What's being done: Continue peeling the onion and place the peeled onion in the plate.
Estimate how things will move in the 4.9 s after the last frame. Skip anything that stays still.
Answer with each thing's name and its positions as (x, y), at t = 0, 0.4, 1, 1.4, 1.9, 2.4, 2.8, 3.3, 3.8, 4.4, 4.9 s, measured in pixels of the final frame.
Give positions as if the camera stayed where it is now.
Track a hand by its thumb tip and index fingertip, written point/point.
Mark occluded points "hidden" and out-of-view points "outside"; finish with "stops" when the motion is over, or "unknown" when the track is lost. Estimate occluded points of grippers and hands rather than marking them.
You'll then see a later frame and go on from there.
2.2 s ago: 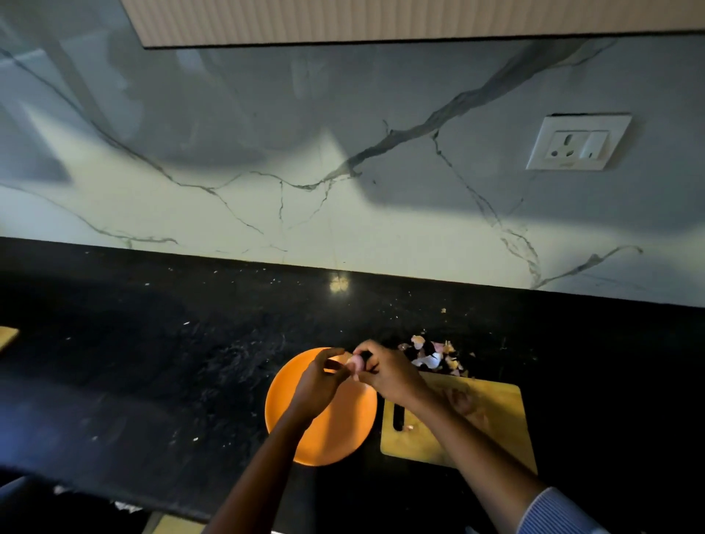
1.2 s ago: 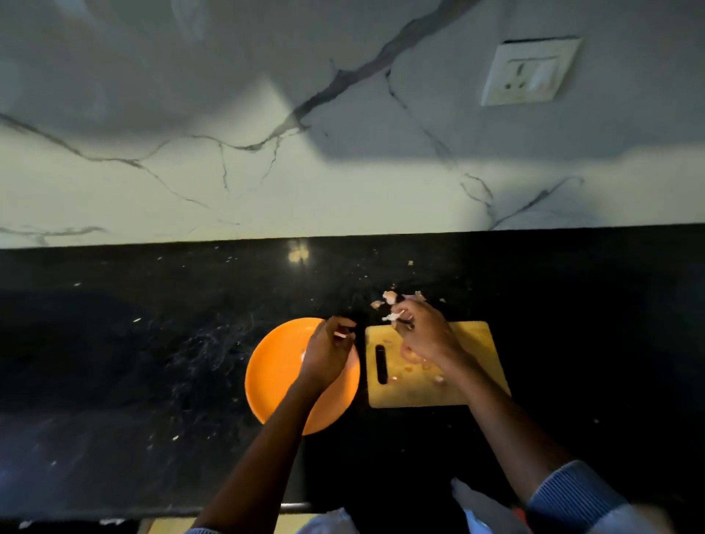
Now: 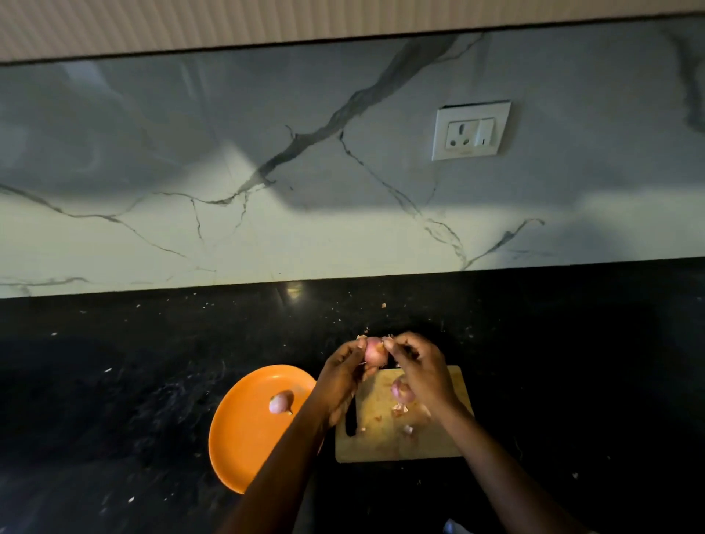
round pinkish-red onion: (374, 352) (382, 351) (370, 336) (369, 340) (367, 327) (360, 330) (362, 323) (364, 323) (371, 322) (354, 314) (345, 311)
left hand: (365, 346)/(377, 348) (375, 344)/(386, 340) (363, 325)/(373, 319) (365, 331)/(373, 324) (357, 322)/(372, 317) (349, 325)/(360, 321) (352, 314)/(366, 323) (358, 316)/(367, 317) (370, 314)/(370, 316) (344, 305)/(359, 312) (340, 307)/(354, 310)
right hand: (388, 343)/(387, 347) (387, 348)/(387, 341) (375, 339)/(373, 325) (389, 318)/(386, 317) (367, 328)/(367, 313) (385, 318)/(386, 304) (368, 328)/(366, 311) (379, 307)/(377, 310) (369, 338)/(373, 305) (375, 330)/(379, 307) (385, 318)/(383, 312)

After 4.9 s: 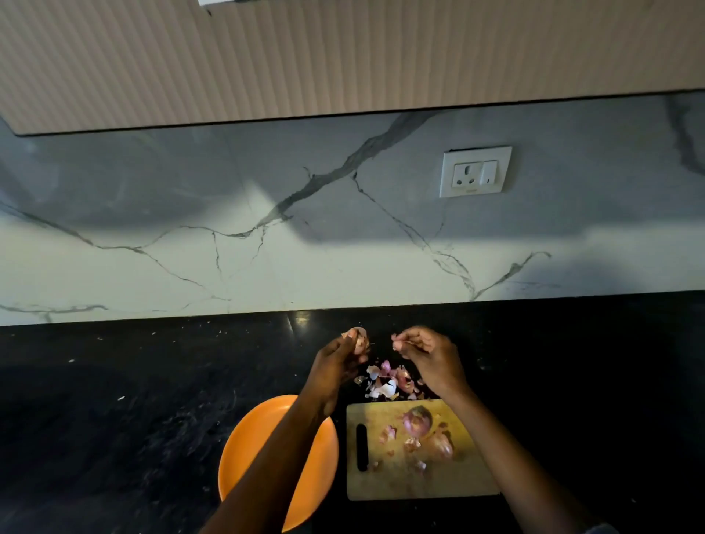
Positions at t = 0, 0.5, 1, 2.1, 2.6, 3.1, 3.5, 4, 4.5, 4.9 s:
round pinkish-red onion: (358, 341) (370, 346) (383, 346) (378, 344) (391, 343) (388, 345) (390, 342) (387, 345) (389, 341) (390, 349)
left hand: (353, 338)/(367, 341) (380, 354)/(370, 342) (372, 338)/(382, 349) (374, 340)/(380, 351) (375, 344)/(378, 338) (372, 349)/(371, 347) (373, 340)/(375, 335) (366, 340)/(371, 341) (362, 336)/(372, 335) (375, 345)/(375, 346)
right hand: (397, 349)/(395, 342) (371, 371)/(373, 333) (382, 369)/(384, 334) (373, 369)/(376, 329) (385, 366)/(390, 331) (383, 369)/(388, 333) (386, 362)/(390, 330) (393, 346)/(381, 332) (386, 344)/(385, 324) (393, 347)/(386, 333)

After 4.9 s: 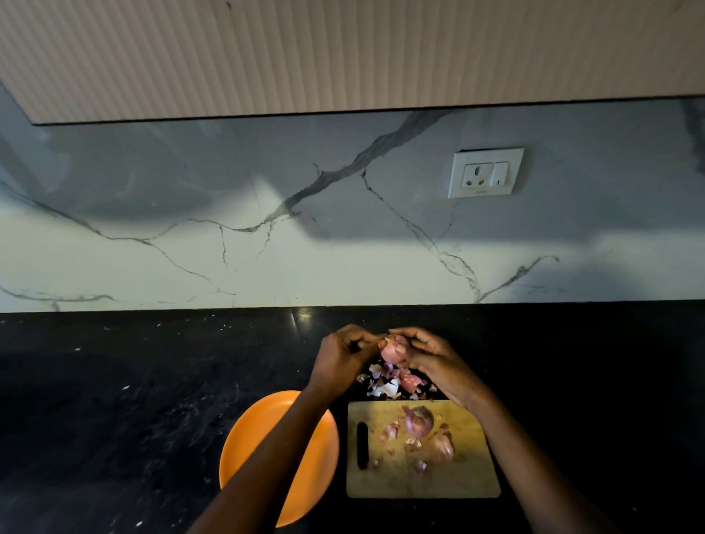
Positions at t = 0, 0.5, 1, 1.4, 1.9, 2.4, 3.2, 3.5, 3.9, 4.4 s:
round pinkish-red onion: (394, 349) (392, 352) (397, 345) (397, 342) (386, 340) (397, 342) (395, 344) (390, 341) (387, 342) (383, 336)
left hand: (379, 345)/(379, 345) (374, 344)/(379, 338) (384, 340)/(387, 336) (370, 328)/(380, 337) (391, 361)/(384, 324) (391, 362)/(389, 328) (387, 357)/(391, 331) (383, 351)/(386, 332) (394, 353)/(386, 339) (374, 344)/(379, 329)
right hand: (397, 347)/(390, 333) (397, 350)/(387, 337) (404, 337)/(393, 329) (407, 337)/(395, 328) (393, 341)/(390, 329) (411, 322)/(405, 325) (412, 320)/(401, 325) (397, 337)/(394, 328) (398, 330)/(394, 331) (407, 329)/(404, 318)

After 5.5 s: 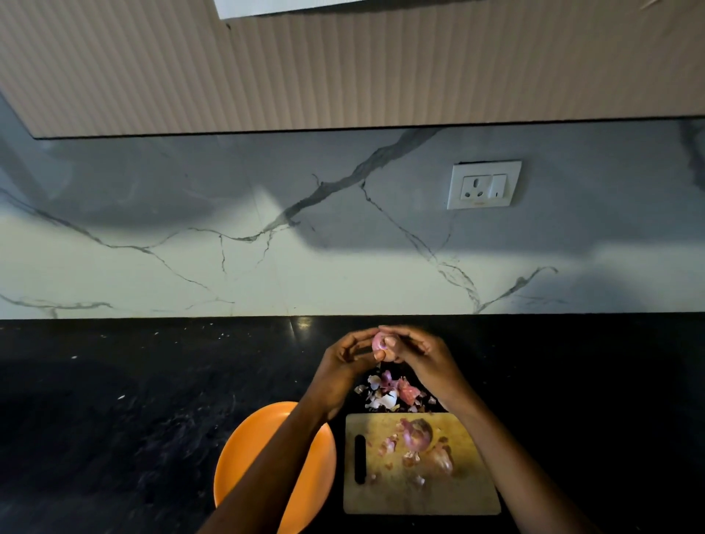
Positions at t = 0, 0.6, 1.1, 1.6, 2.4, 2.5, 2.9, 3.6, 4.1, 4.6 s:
left hand: (379, 356)/(380, 333) (375, 359)/(378, 335) (386, 355)/(382, 330) (384, 357)/(375, 335) (383, 346)/(383, 333) (383, 345)/(381, 329) (382, 362)/(372, 345) (379, 355)/(376, 337) (375, 351)/(373, 349) (372, 349)/(378, 342)
right hand: (388, 344)/(382, 329) (406, 330)/(393, 330) (391, 335)/(380, 324) (402, 327)/(386, 330) (407, 333)/(392, 338) (410, 325)/(392, 334) (391, 345)/(383, 328) (397, 341)/(388, 331) (393, 343)/(382, 330) (390, 339)/(380, 328)

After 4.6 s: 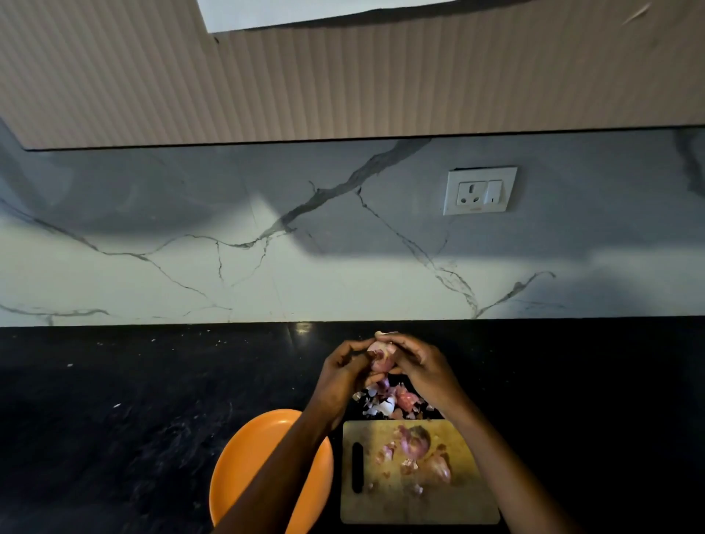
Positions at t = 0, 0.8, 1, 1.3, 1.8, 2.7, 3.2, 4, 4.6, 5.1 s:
right hand: (387, 346)/(376, 335) (376, 364)/(379, 333) (380, 363)/(384, 336) (383, 367)/(382, 338) (376, 367)/(375, 337) (382, 364)/(380, 332) (382, 368)/(376, 338) (389, 360)/(385, 333) (384, 368)/(377, 338) (387, 368)/(379, 340)

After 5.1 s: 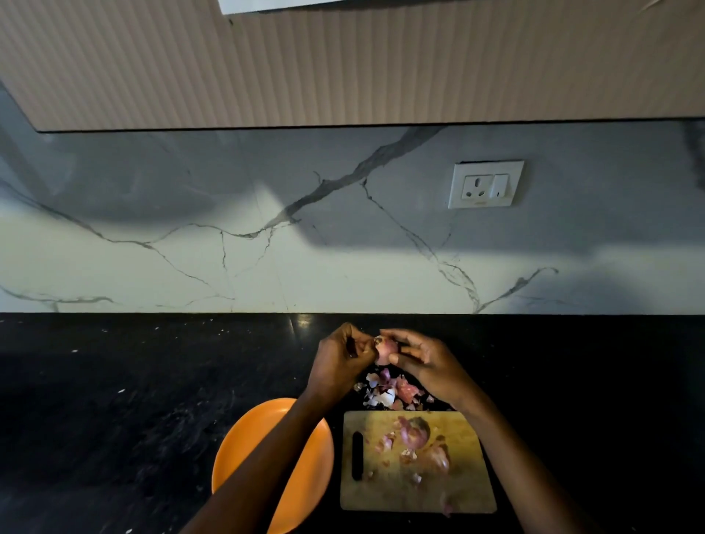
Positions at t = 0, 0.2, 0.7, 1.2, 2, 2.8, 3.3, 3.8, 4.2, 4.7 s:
left hand: (372, 352)/(369, 349) (371, 345)/(373, 342) (372, 340)/(378, 335) (374, 341)/(379, 343) (379, 343)/(384, 331) (380, 356)/(383, 349) (379, 358)/(374, 352) (380, 355)/(379, 348) (356, 338)/(369, 341) (381, 343)/(385, 332)
right hand: (389, 359)/(382, 331) (392, 354)/(385, 331) (388, 357)/(389, 331) (388, 363)/(388, 336) (402, 349)/(396, 328) (400, 349)/(388, 337) (397, 348)/(386, 337) (399, 349)/(389, 335) (403, 342)/(398, 324) (403, 344)/(393, 331)

